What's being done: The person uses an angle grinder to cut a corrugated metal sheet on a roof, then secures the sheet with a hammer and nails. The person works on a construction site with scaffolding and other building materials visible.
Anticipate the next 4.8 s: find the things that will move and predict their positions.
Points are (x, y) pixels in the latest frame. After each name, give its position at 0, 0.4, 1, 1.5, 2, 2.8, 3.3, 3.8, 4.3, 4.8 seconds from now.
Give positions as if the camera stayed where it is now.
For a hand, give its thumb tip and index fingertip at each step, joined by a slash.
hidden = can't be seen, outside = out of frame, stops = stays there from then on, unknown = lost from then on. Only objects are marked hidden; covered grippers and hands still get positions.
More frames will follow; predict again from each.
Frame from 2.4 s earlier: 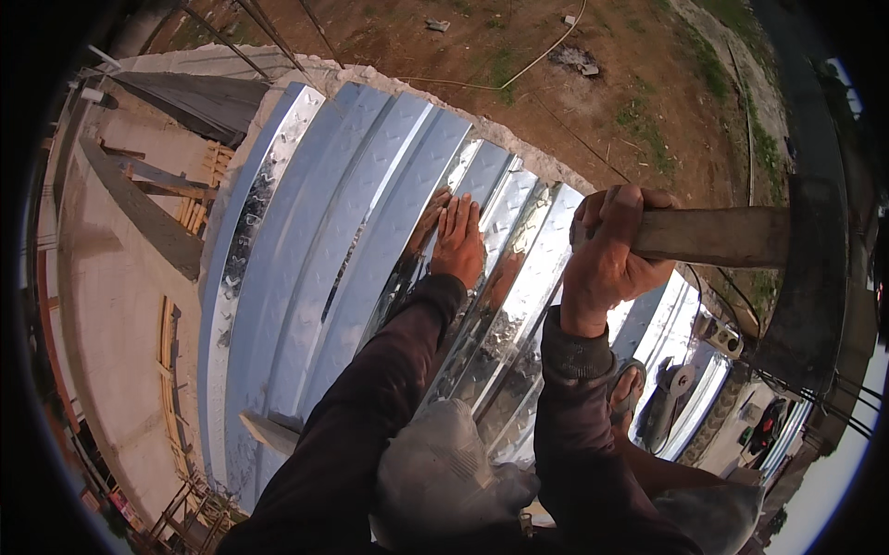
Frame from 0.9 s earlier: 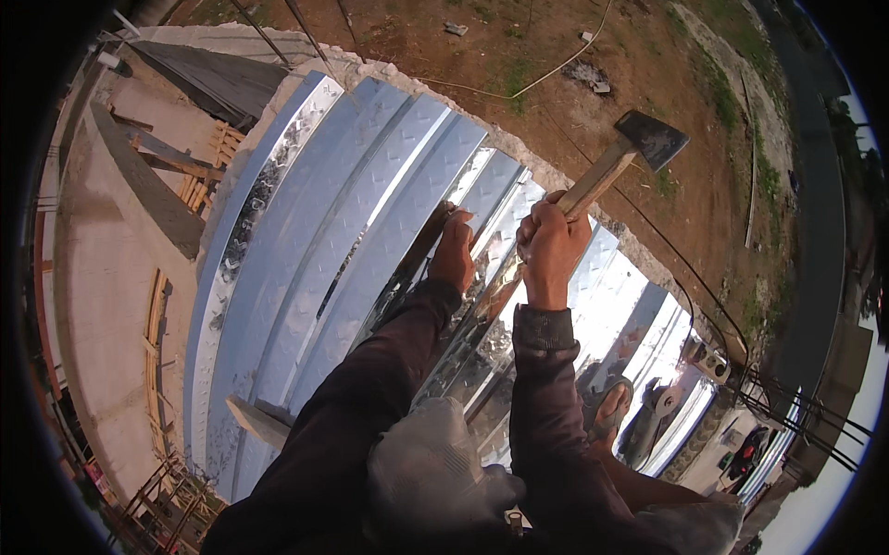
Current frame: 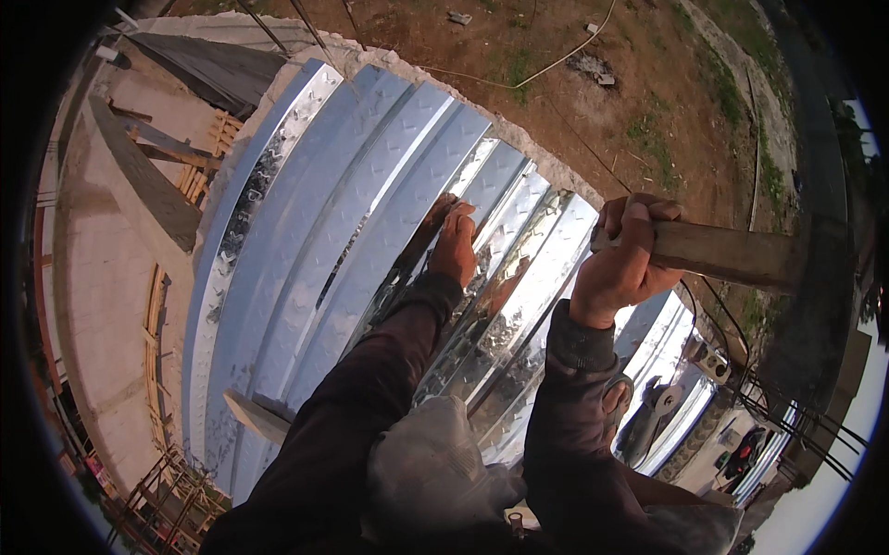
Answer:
hatchet-style hammer with wooden handle: (743, 257) (658, 216) (560, 184) (631, 204) (537, 199) (578, 249) (563, 275) (563, 272) (596, 236) (603, 129)
left hand: (467, 236)/(477, 218) (463, 236)/(472, 221) (462, 234)/(466, 218) (466, 228)/(472, 214) (454, 228)/(461, 213) (464, 229)/(471, 216) (409, 310)/(398, 302) (394, 317)/(391, 314) (307, 289)/(288, 279) (311, 289)/(294, 280)
right hand: (604, 214)/(604, 208) (557, 223)/(558, 226) (519, 231)/(522, 234) (546, 225)/(546, 230) (496, 242)/(497, 248) (547, 270)/(544, 274) (547, 273)/(540, 280) (545, 273)/(539, 279) (593, 246)/(596, 254) (622, 172)/(634, 163)

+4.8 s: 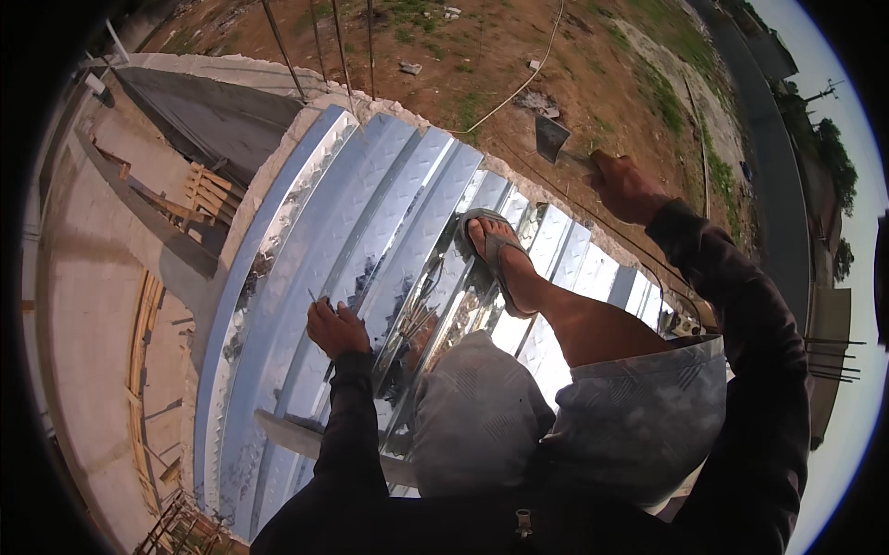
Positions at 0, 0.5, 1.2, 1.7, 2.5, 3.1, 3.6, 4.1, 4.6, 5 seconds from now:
hatchet-style hammer with wooden handle: (572, 153) (478, 182) (486, 179) (429, 76) (411, 97) (409, 69) (412, 104) (420, 99) (420, 91) (422, 110)
small metal nail: (313, 296) (309, 307) (354, 138) (376, 98) stops
left hand: (342, 305)/(325, 298) (339, 332)/(321, 323) (351, 179)/(351, 172) (382, 133)/(385, 128) (392, 135)/(395, 129) (389, 137)/(391, 130) (398, 135)/(399, 127) (394, 140)/(395, 130) (400, 130)/(396, 127) (400, 134)/(396, 130)
right hand: (589, 178)/(595, 172) (483, 206)/(490, 194) (492, 196)/(498, 191) (439, 88)/(435, 76) (426, 110)/(422, 98) (410, 91)/(409, 76) (427, 108)/(429, 100) (428, 115)/(428, 104) (434, 107)/(435, 95) (442, 122)/(445, 113)

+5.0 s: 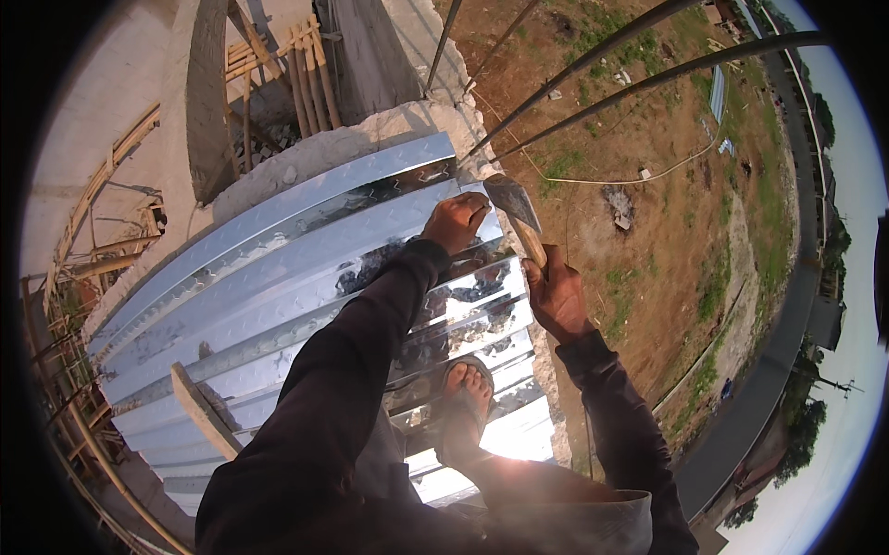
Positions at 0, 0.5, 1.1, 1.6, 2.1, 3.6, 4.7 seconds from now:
hatchet-style hammer with wooden handle: (525, 229) (611, 217) (542, 217) (575, 182) (665, 222) (607, 186) (544, 208)
small metal nail: (488, 207) (467, 219) (467, 219) (467, 219) (467, 219) hidden hidden
left hand: (485, 214)/(484, 206) (446, 229)/(442, 203) (459, 230)/(454, 203) (448, 226)/(443, 202) stops
right hand: (531, 265)/(541, 254) (555, 235)/(564, 231) (562, 246)/(565, 247) (562, 220)/(569, 218) (560, 224)/(569, 222) (565, 222)/(571, 215) (545, 236)/(549, 226)

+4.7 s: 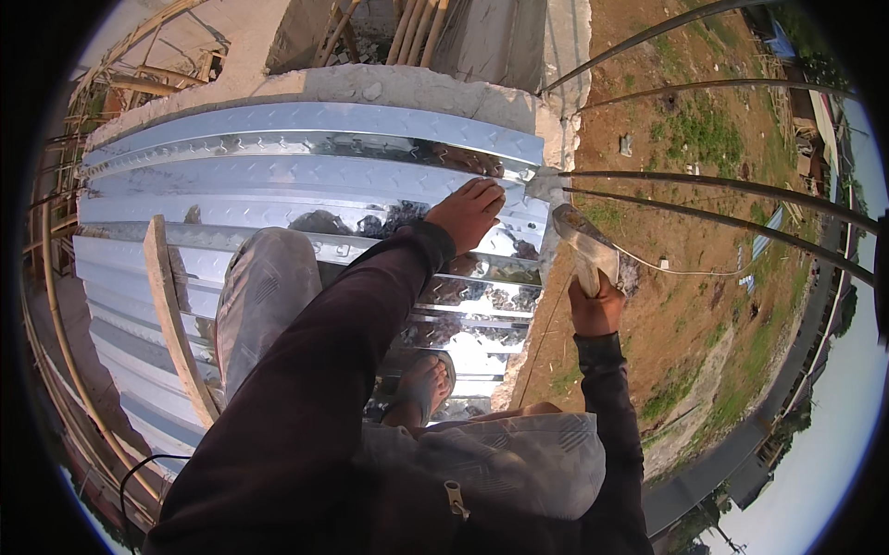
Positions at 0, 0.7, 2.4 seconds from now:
hatchet-style hammer with wooden handle: (588, 258) (559, 266) (452, 352)
left hand: (492, 229)/(502, 204) (497, 219)/(504, 195) (694, 111)/(678, 80)
right hand: (574, 283)/(582, 275) (566, 286)/(572, 279) (454, 365)/(475, 351)

